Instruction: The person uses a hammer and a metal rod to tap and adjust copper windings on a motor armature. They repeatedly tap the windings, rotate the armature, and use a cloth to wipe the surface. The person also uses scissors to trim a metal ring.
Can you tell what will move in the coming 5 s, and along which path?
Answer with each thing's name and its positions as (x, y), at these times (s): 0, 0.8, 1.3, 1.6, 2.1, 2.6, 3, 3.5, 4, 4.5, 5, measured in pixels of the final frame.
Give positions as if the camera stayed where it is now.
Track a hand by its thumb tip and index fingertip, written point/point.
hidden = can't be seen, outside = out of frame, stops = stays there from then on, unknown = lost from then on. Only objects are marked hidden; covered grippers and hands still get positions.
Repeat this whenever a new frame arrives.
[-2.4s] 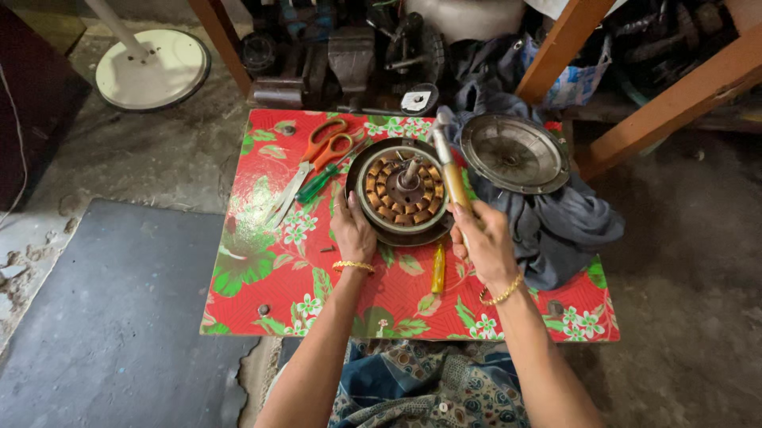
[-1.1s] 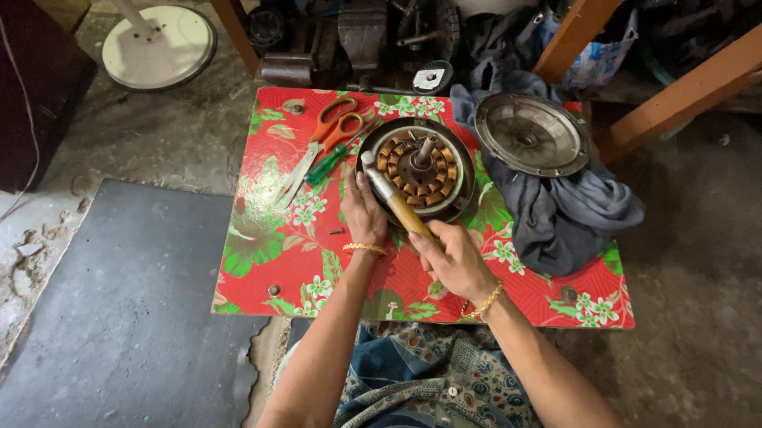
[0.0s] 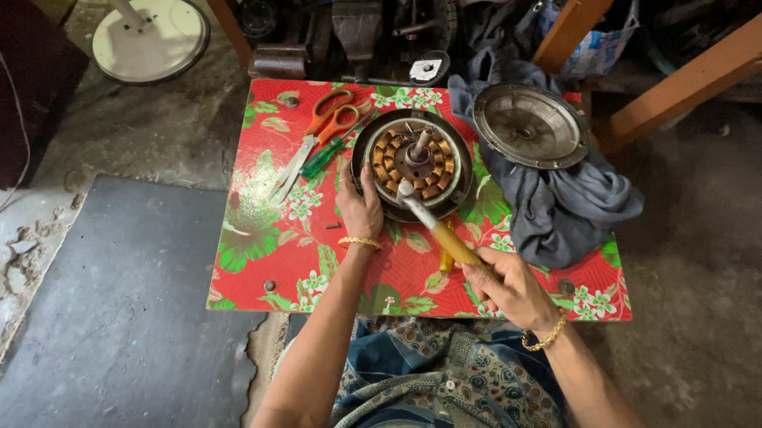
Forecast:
hammer with wooden handle: (446, 235) (504, 244) (514, 216) (496, 186) (481, 210) stops
right hand: (465, 266)/(470, 282) (512, 267)/(497, 270) (515, 245)/(510, 254) (488, 204)/(502, 190) (468, 176)/(475, 165) (470, 182)/(480, 173) (466, 183)/(480, 173) (456, 192)/(467, 153) (467, 172)/(462, 148) (459, 178)/(462, 159) (410, 148)/(415, 116)

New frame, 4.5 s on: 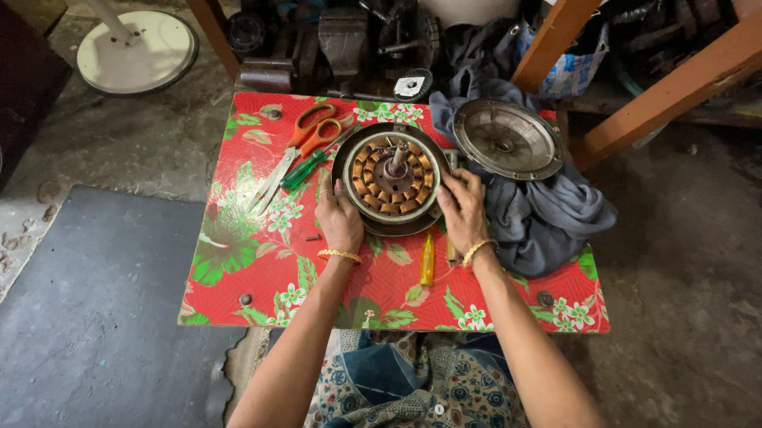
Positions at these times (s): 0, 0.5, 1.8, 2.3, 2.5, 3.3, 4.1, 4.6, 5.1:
right hand: (439, 191)/(442, 173) (390, 161)/(394, 130) (395, 169)/(395, 132) (395, 164)/(386, 152) (392, 162)/(390, 151) (393, 146)/(421, 134) (395, 168)/(379, 152) (386, 165)/(387, 156) (369, 157)/(403, 153)

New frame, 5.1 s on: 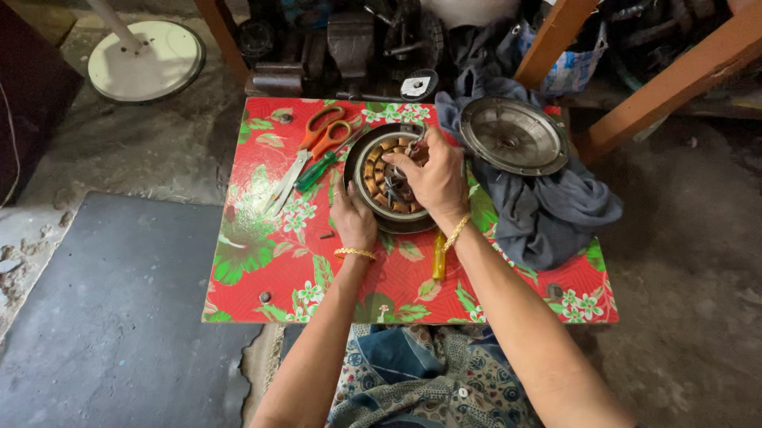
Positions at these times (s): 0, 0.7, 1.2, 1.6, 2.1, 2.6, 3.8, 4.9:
right hand: (385, 153)/(418, 149) (399, 166)/(400, 139) (399, 159)/(405, 148) (389, 153)/(421, 155) (396, 172)/(423, 156) (457, 188)/(462, 170) (454, 194)/(459, 169) (452, 193)/(451, 169)

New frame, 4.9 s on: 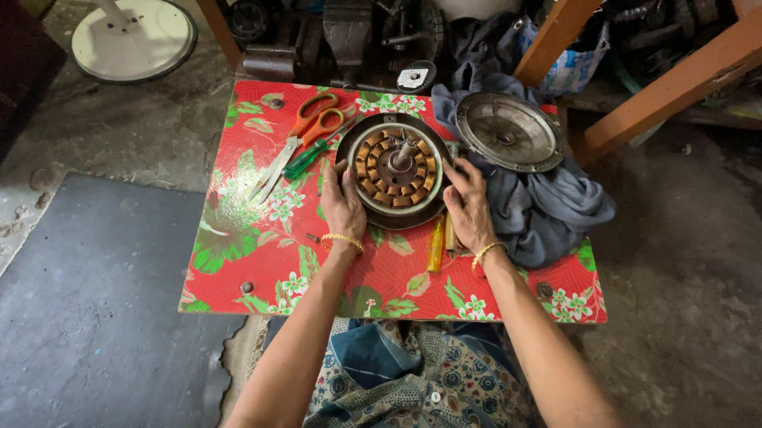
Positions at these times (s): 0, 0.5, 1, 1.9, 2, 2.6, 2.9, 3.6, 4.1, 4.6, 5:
left hand: (348, 169)/(347, 162) (337, 178)/(330, 159) (350, 200)/(323, 170) (337, 163)/(335, 141) (338, 164)/(337, 142) (333, 154)/(335, 148) (336, 165)/(335, 153) (288, 148)/(299, 139) (325, 195)/(330, 182) (316, 186)/(313, 180) (325, 165)/(322, 153)
right hand: (444, 188)/(443, 163) (453, 187)/(455, 163) (451, 191)/(457, 162) (436, 214)/(461, 157) (438, 211)/(464, 155) (449, 198)/(456, 164) (445, 199)/(456, 164) (446, 197)/(452, 170) (447, 199)/(453, 169) (447, 200)/(453, 173) (445, 198)/(456, 165)

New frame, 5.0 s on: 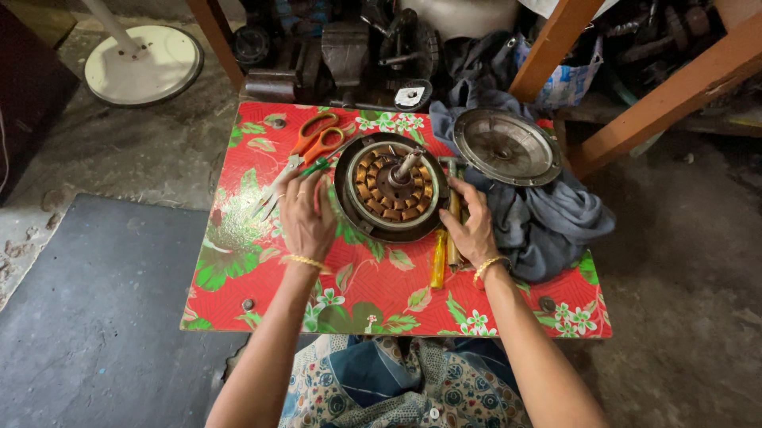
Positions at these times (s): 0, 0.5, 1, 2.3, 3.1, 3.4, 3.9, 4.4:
left hand: (323, 183)/(320, 171) (339, 186)/(332, 167) (336, 178)/(334, 162) (334, 184)/(330, 169) stops
right hand: (442, 212)/(452, 180) (447, 208)/(462, 170) (446, 196)/(460, 169) (445, 153)/(436, 170) (397, 181)/(395, 169) (388, 170)/(408, 170) (425, 156)/(453, 187) (406, 190)/(390, 170)

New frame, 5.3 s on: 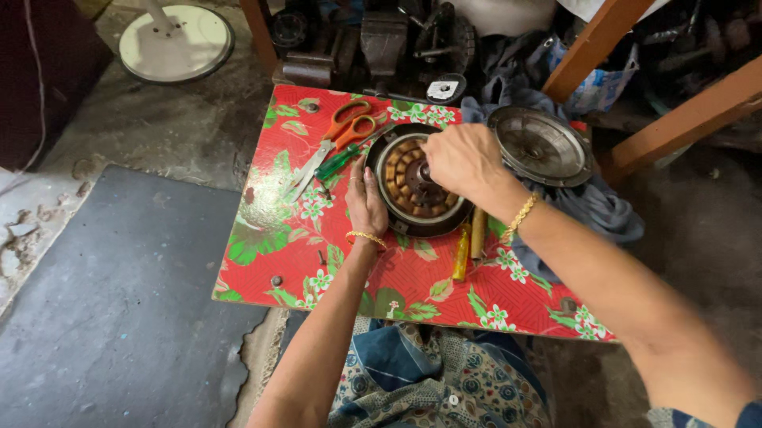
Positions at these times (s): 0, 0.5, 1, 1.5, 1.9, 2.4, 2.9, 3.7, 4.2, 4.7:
right hand: (422, 150)/(443, 160) (446, 166)/(445, 157) (429, 160)/(447, 155) (426, 153)/(449, 152) (442, 163)/(439, 157) (413, 173)/(442, 138) (432, 151)/(429, 139) (415, 147)/(444, 141) (421, 147)/(439, 140) (418, 151)/(439, 139)

